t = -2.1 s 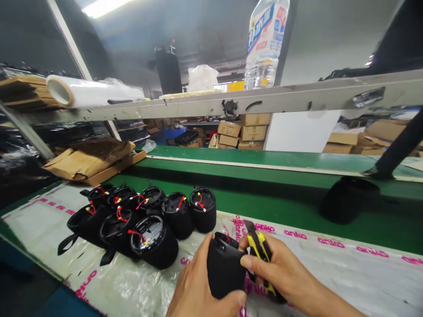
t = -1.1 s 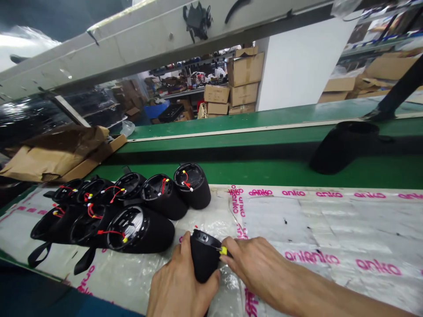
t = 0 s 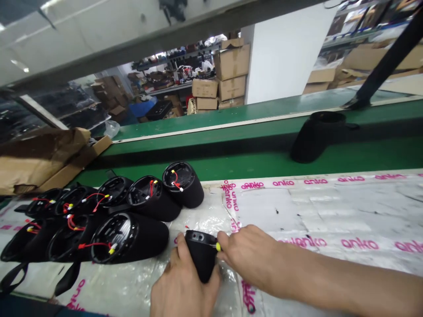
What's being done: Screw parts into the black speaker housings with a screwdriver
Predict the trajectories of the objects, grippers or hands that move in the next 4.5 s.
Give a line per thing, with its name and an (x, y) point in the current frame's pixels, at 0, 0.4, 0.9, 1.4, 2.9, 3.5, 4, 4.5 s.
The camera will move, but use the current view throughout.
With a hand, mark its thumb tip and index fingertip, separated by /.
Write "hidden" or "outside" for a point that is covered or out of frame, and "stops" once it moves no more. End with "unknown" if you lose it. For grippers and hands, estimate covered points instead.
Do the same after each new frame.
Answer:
yellow and black utility knife: (219, 247) (213, 240) (212, 246) (215, 248) (218, 247) (218, 247) (219, 247) (213, 247)
black speaker housing: (202, 254) (198, 255) (199, 256) (201, 257) (205, 262) (204, 263) (204, 262) (201, 262)
left hand: (205, 262)/(180, 235) (201, 262)/(180, 235) (202, 263)/(181, 236) (205, 263)/(180, 236) (206, 273)/(183, 236) (204, 276)/(183, 235) (205, 277)/(182, 237) (204, 272)/(180, 237)
right hand: (223, 253)/(225, 251) (214, 248)/(222, 249) (212, 253)/(219, 255) (217, 253)/(221, 251) (219, 254)/(226, 254) (218, 252)/(225, 255) (221, 254)/(224, 255) (222, 248)/(221, 250)

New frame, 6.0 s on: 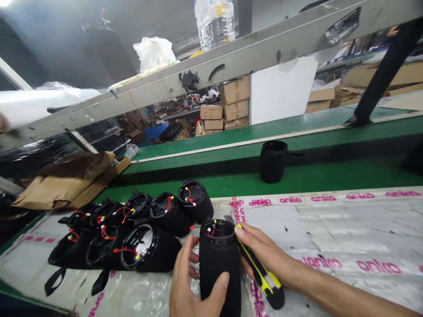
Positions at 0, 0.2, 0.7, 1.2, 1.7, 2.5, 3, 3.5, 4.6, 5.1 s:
yellow and black utility knife: (258, 267) (256, 266) (255, 248) (235, 257) (233, 259) (236, 263) (236, 263) (229, 257) (215, 233) (244, 160)
black speaker housing: (219, 264) (219, 265) (215, 266) (212, 264) (212, 265) (212, 266) (213, 266) (208, 266) hidden (186, 245)
black speaker housing: (273, 161) (273, 161) (273, 161) (273, 161) (273, 161) (273, 161) (273, 161) (273, 161) (273, 161) (236, 170)
left hand: (212, 268)/(190, 237) (218, 269)/(197, 238) (220, 278)/(193, 241) (213, 268)/(199, 245) (213, 268)/(198, 247) (213, 271)/(198, 247) (213, 271)/(195, 246) (210, 270)/(193, 247) unknown
right hand: (234, 228)/(235, 245) (235, 227)/(235, 246) (238, 231)/(242, 245) (235, 263)/(240, 264) (232, 263)/(238, 266) (233, 266)/(237, 267) (236, 269)/(238, 267) (230, 265)/(235, 266) (214, 240)/(203, 225) (243, 165)/(242, 162)

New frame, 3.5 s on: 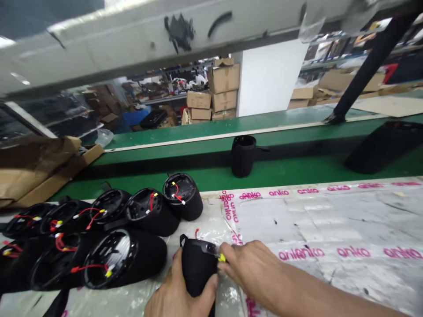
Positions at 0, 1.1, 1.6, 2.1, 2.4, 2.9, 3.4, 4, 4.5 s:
yellow and black utility knife: (222, 257) (210, 236) (240, 151) (304, 244) (273, 254) (274, 264) (269, 263) (265, 259) (266, 264)
black speaker housing: (199, 268) hidden (175, 251) stops
black speaker housing: (243, 156) (243, 156) (232, 162) (253, 263) (237, 273) (244, 265) stops
right hand: (224, 266)/(229, 266) (208, 244)/(195, 228) (239, 157)/(237, 154) (286, 270)/(277, 245) (268, 264)/(255, 238) (278, 274)/(273, 270) (271, 270)/(273, 271) (271, 264)/(271, 259) (272, 268)/(269, 260)

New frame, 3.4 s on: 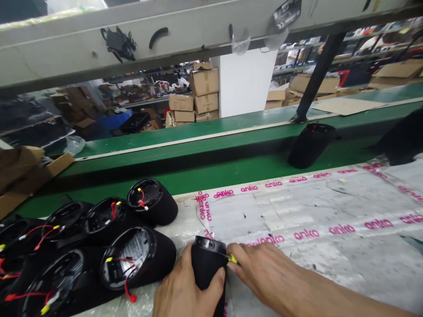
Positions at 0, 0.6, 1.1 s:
right hand: (234, 265)/(235, 265) (234, 259)/(234, 255) (235, 263)/(233, 256)

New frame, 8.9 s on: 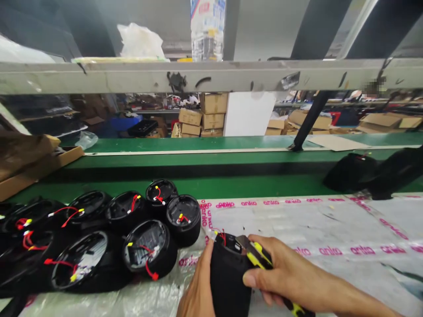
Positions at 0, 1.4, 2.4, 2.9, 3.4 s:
yellow and black utility knife: (264, 262) (249, 267) (249, 261) (252, 258) (247, 261)
black speaker housing: (231, 277) (228, 264) stops
right hand: (245, 273)/(247, 265) (250, 274)/(251, 274) (250, 268)/(255, 266) (251, 260)/(255, 261) (246, 266)/(251, 268)

